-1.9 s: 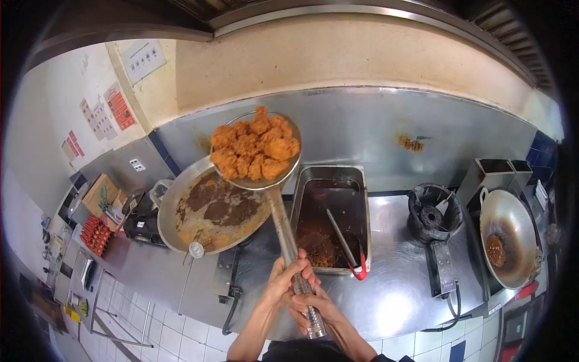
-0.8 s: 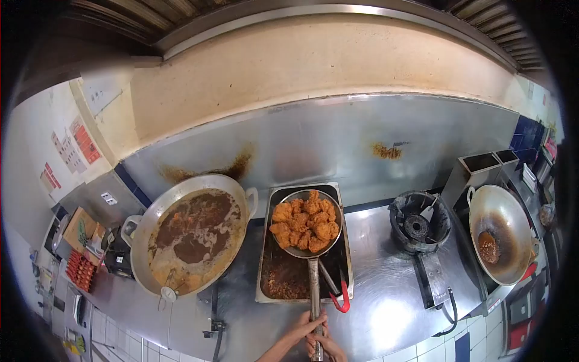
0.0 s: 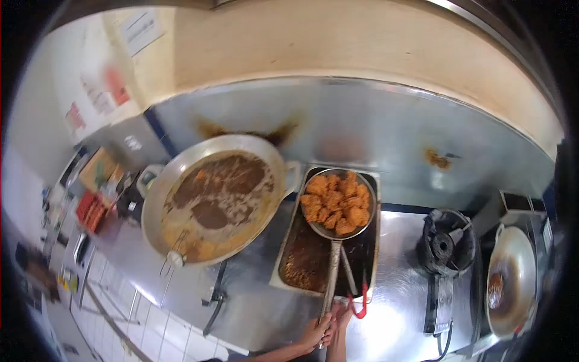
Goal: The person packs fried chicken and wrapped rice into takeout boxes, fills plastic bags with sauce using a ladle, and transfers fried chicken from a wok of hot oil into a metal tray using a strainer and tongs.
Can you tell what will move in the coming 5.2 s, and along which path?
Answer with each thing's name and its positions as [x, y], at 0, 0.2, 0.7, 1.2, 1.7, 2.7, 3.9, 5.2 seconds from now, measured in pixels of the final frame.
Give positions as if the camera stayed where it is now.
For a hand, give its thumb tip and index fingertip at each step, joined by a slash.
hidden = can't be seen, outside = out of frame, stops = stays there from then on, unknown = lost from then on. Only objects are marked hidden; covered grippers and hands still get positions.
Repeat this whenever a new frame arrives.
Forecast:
fine mesh skimmer with wire handle: [173, 270] [173, 270] [173, 270] [156, 213] [192, 187] [211, 207] [214, 239] [325, 232]
small batch of fried chicken pieces: hidden hidden hidden hidden [191, 184] [211, 203] [212, 230] [348, 224]
left hand: [330, 316]/[335, 323] [336, 312]/[342, 319] [157, 293]/[162, 295] [126, 225]/[131, 227] [164, 209]/[166, 210] [176, 230]/[176, 233] [190, 294]/[194, 288] [308, 288]/[310, 279]
right hand: [352, 300]/[341, 296] [361, 296]/[346, 293] [357, 326]/[350, 331] [356, 332]/[348, 329] [351, 359]/[351, 352] [370, 351]/[368, 346] [383, 347]/[379, 343] [343, 338]/[333, 335]

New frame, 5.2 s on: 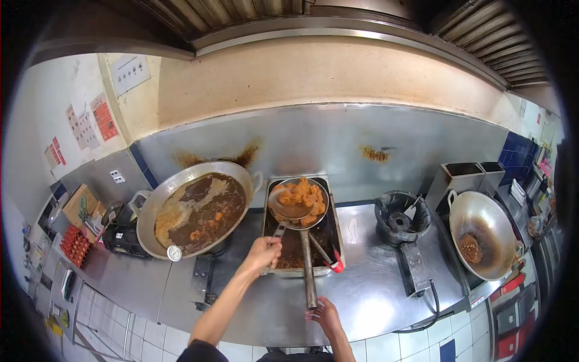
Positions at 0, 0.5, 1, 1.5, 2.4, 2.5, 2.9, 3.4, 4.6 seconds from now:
fine mesh skimmer with wire handle: [286, 211] [290, 180] [285, 178] [276, 182] [263, 232] [254, 237] [258, 222] [256, 234] [247, 232]
red-handled metal tongs: [330, 253] [330, 253] [330, 253] [330, 253] [330, 256] [328, 257] [326, 256] [329, 251] [291, 257]
left hand: [280, 244]/[280, 242] [282, 199]/[278, 202] [279, 209]/[277, 208] [282, 234]/[277, 222] [260, 297]/[257, 284] [253, 300]/[249, 288] [245, 283]/[244, 270] [244, 304]/[242, 289] [237, 305]/[236, 290]
right hand: [324, 298]/[315, 300] [318, 296]/[314, 299] [315, 296]/[312, 296] [316, 296]/[312, 297] [330, 268]/[332, 259] [328, 268]/[331, 260] [324, 265]/[328, 258] [338, 253]/[347, 254] [287, 263]/[301, 255]

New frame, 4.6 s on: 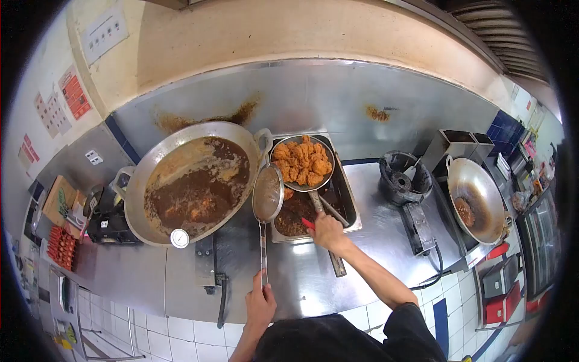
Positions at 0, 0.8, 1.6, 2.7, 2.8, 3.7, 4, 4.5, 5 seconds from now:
fine mesh skimmer with wire handle: [267, 201] [271, 206] [276, 204] [287, 215] [284, 217] [272, 221] [271, 222] [280, 220] [288, 218]
red-handled metal tongs: [306, 223] [297, 202] [328, 192] [255, 173] [226, 181] [197, 193] [208, 189] [257, 150] [335, 152]
round fried chicken piece: [288, 193] hidden [305, 182] hidden hidden hidden hidden hidden hidden
large fried chicken piece: hidden hidden hidden [166, 223] [166, 223] [152, 200] [158, 199] [200, 145] [303, 142]
left hand: [268, 287]/[264, 271] [274, 291]/[270, 276] [276, 283]/[272, 269] [288, 277]/[282, 263] [287, 279]/[281, 266] [274, 277]/[263, 257] [274, 276]/[263, 257] [280, 274]/[268, 256] [291, 274]/[279, 258]
right hand: [309, 230]/[323, 220] [301, 213]/[305, 209] [338, 199]/[349, 192] [264, 168]/[285, 183] [225, 171]/[246, 185] [191, 191]/[207, 200] [205, 188]/[223, 196] [266, 149]/[287, 164] [347, 151]/[359, 166]

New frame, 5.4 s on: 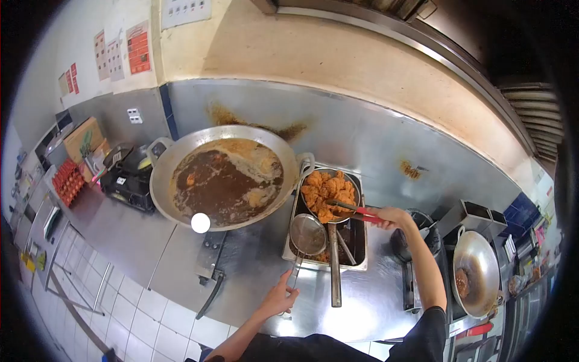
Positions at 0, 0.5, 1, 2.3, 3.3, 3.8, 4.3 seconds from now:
red-handled metal tongs: [356, 212] [371, 216] [267, 161] [198, 168] [221, 172] [262, 173] [325, 154]
long fried chicken piece: [190, 179] [190, 179] hidden [161, 182] [184, 187] [227, 185] [281, 151]
left hand: [299, 292]/[289, 272] [290, 289]/[282, 274] [236, 299]/[232, 286] [215, 302]/[210, 290] [231, 305]/[226, 292] [251, 309]/[247, 295] [269, 313]/[265, 299]
right hand: [367, 208]/[374, 224] [388, 214]/[392, 233] [276, 154]/[285, 174] [204, 160]/[216, 174] [233, 165]/[246, 178] [275, 171]/[287, 186] [345, 157]/[350, 176]

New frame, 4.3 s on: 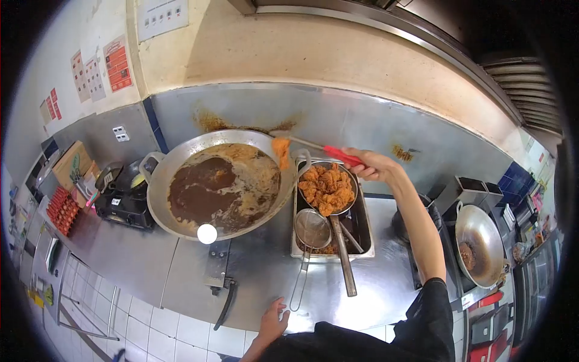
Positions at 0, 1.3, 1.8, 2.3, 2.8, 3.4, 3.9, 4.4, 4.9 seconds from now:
red-handled metal tongs: [323, 148] [295, 147] [227, 173] [220, 170] [261, 164] [342, 147] [359, 180] [385, 197] [376, 254]
small fried chicken piece: [208, 176] [208, 176] [204, 180] [194, 181] [231, 172] [305, 136] [340, 177] hidden hidden
left hand: [288, 313]/[281, 300] [277, 321]/[270, 310] [257, 319]/[250, 308] [247, 318]/[239, 308] [263, 318]/[260, 311] [288, 327]/[281, 315] [311, 331]/[308, 329] [353, 330]/[351, 324] [373, 264]/[373, 269]
right hand: [343, 150]/[350, 167] [313, 149]/[328, 168] [231, 167]/[241, 182] [225, 166]/[235, 175] [269, 163]/[285, 175] [354, 148]/[359, 168] [366, 186]/[370, 203] [392, 213]/[387, 227] [389, 266]/[374, 286]

